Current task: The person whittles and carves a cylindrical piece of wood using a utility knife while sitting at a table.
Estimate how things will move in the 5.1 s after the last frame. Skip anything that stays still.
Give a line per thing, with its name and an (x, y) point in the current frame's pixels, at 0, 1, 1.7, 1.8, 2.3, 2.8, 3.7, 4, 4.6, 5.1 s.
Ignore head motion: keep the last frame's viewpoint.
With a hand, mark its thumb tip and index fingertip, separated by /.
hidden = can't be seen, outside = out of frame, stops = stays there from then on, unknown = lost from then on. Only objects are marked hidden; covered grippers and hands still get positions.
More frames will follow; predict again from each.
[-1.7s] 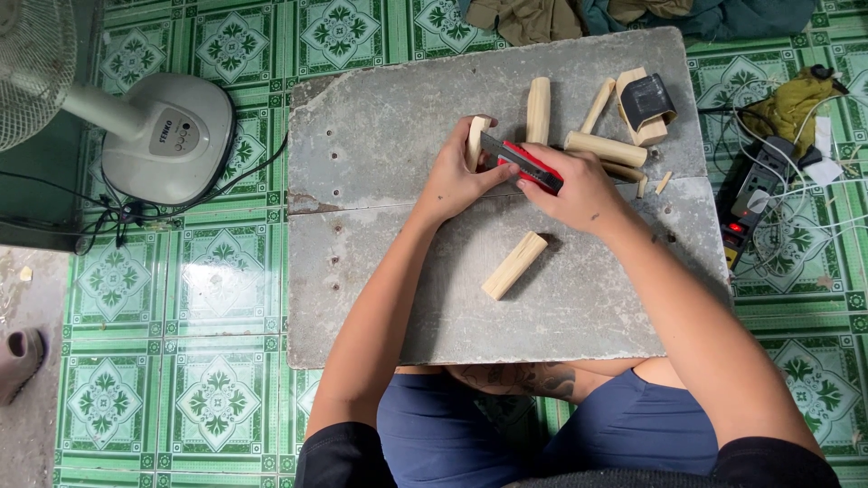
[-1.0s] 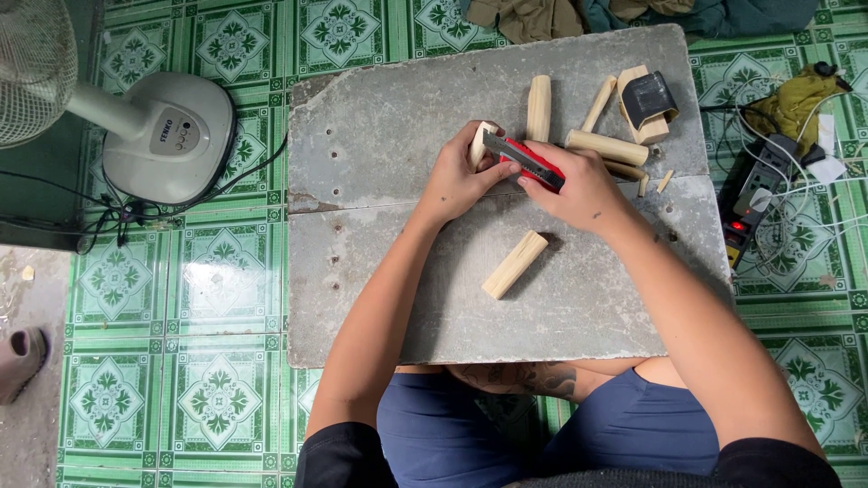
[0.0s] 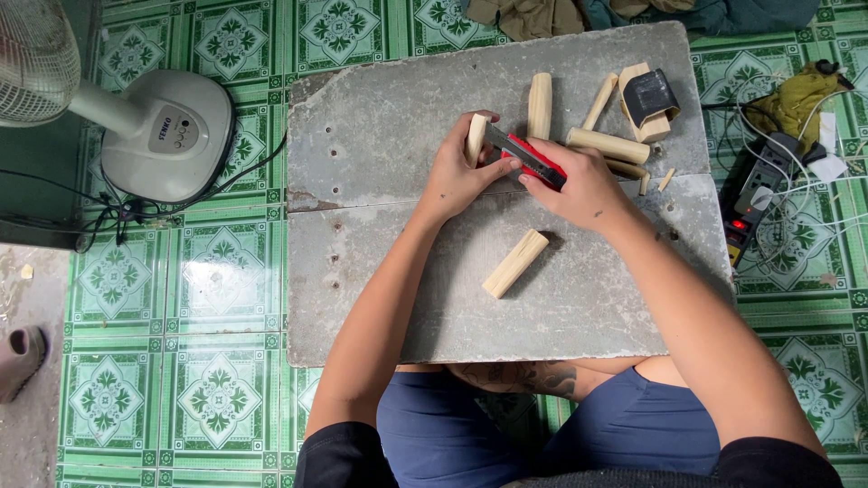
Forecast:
left hand: (520, 162)/(498, 122) (522, 162)/(501, 127) (521, 164)/(500, 126) (522, 162)/(500, 127) (522, 152)/(498, 139) (519, 155)/(492, 122) (515, 167)/(510, 125) (518, 165)/(511, 127) (522, 170)/(513, 129) (523, 161)/(504, 122)

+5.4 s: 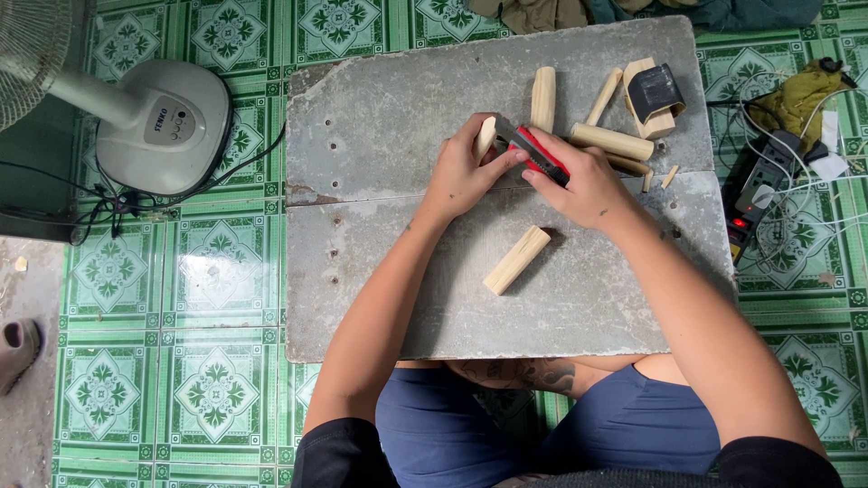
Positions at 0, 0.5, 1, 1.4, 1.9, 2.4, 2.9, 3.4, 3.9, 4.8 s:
notched wooden cylinder: (486, 138) (485, 139) (488, 141) (483, 136) (478, 151) (477, 176) (485, 159) (485, 172) (496, 157) (491, 139)
red utility knife: (534, 150) (532, 150) (531, 151) (536, 144) (558, 122) (549, 121) (561, 122) stops
left hand: (524, 153)/(506, 126) (528, 161)/(505, 131) (529, 160)/(505, 131) (503, 130)/(503, 134) (480, 117)/(486, 113) (475, 125)/(482, 129) (464, 121)/(471, 127) (475, 167)/(486, 147) (488, 151)/(489, 142) (476, 142)/(480, 122)
right hand: (528, 176)/(525, 135) (527, 173)/(518, 131) (529, 172)/(520, 130) (531, 163)/(529, 110) (566, 142)/(568, 103) (565, 149)/(559, 110) (542, 165)/(548, 150) (541, 162)/(547, 156) (530, 160)/(535, 152) (530, 165)/(516, 152)

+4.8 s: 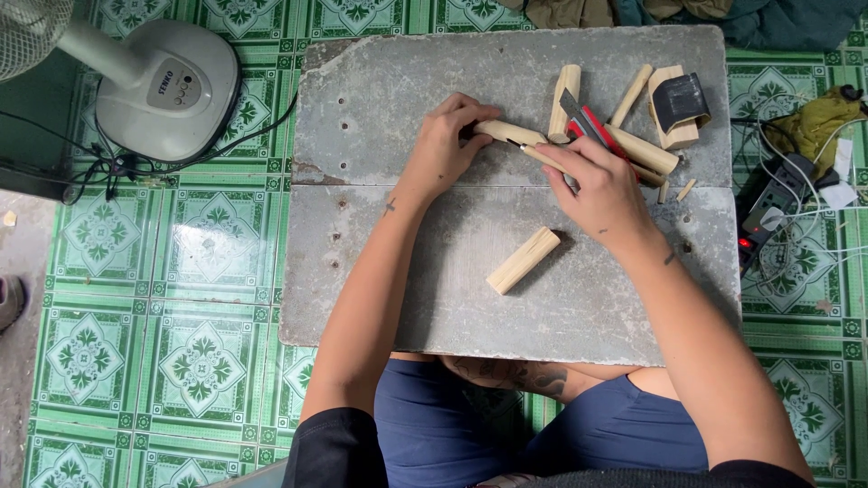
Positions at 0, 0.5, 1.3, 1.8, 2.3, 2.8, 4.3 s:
left hand: (494, 136)/(500, 116) (500, 141)/(501, 128) (523, 153)/(497, 107) (537, 168)/(504, 101) stops

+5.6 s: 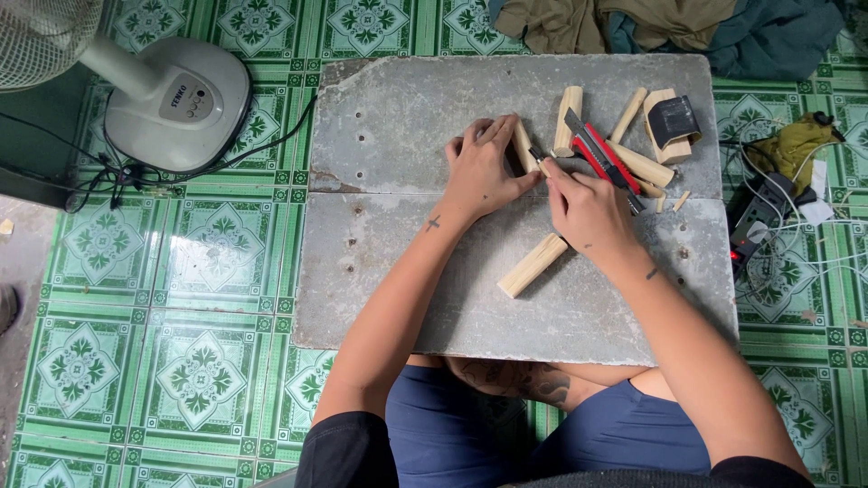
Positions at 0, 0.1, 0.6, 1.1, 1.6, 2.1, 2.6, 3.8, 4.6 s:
notched wooden cylinder: (525, 148) (523, 149) (533, 150) (539, 155) (531, 155) (564, 157) (647, 267) (690, 312) (690, 312)
wooden-handled carving tool: (544, 163) (544, 163) (542, 161) (536, 155) (547, 165) (551, 162) (600, 245) (656, 202) (654, 189)
low gray table: (517, 203) (517, 203) (517, 203) (517, 203) (517, 203) (517, 203) (517, 203) (499, 201) (495, 190)
left hand: (539, 175)/(514, 117) (540, 176)/(513, 117) (540, 175)/(513, 116) (546, 180)/(518, 120) (544, 179)/(519, 119) (549, 181)/(525, 122) (527, 198)/(491, 150) (366, 253)/(324, 219) (367, 222)/(329, 195)
right hand: (552, 185)/(541, 166) (553, 184)/(542, 166) (550, 181)/(542, 162) (544, 174)/(535, 155) (559, 184)/(549, 166) (554, 180)/(546, 160) (595, 251)/(596, 238) (651, 217)/(655, 214) (648, 201)/(655, 196)

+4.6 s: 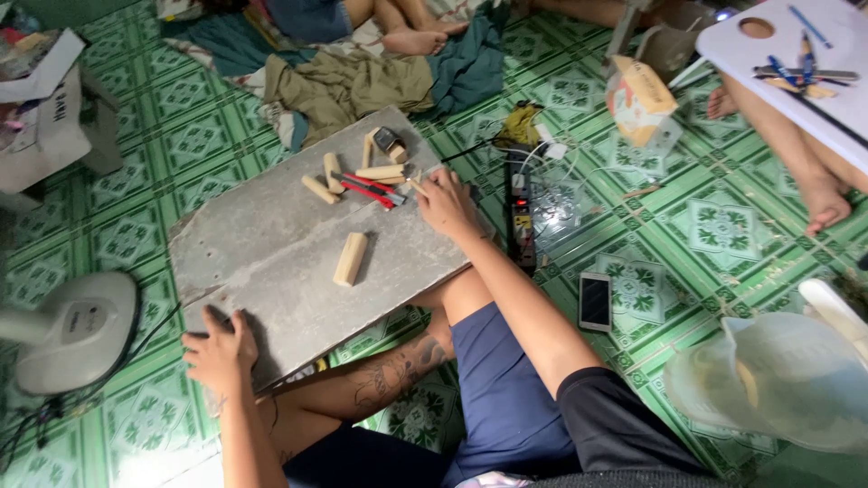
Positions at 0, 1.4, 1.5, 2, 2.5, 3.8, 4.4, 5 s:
wooden-handled carving tool: (418, 187) (426, 190) (427, 191) (439, 204) (459, 227) (494, 271) (523, 300) (500, 311)
low gray table: (321, 243) (320, 249) (321, 251) (330, 261) (346, 287) (370, 317) (394, 342) (395, 337)
left hand: (233, 310)/(201, 309) (221, 306)/(197, 299) (222, 306)/(200, 299) (229, 311)/(203, 307) (243, 341)/(213, 337) (257, 372)/(228, 359) (279, 404)/(247, 392) (399, 331)/(372, 283)
right hand: (418, 195)/(424, 191) (430, 199)/(439, 194) (431, 201)/(440, 195) (442, 213)/(449, 208) (463, 238)/(470, 234) (497, 282)/(504, 282) (526, 316)/(536, 318) (491, 322)/(504, 332)

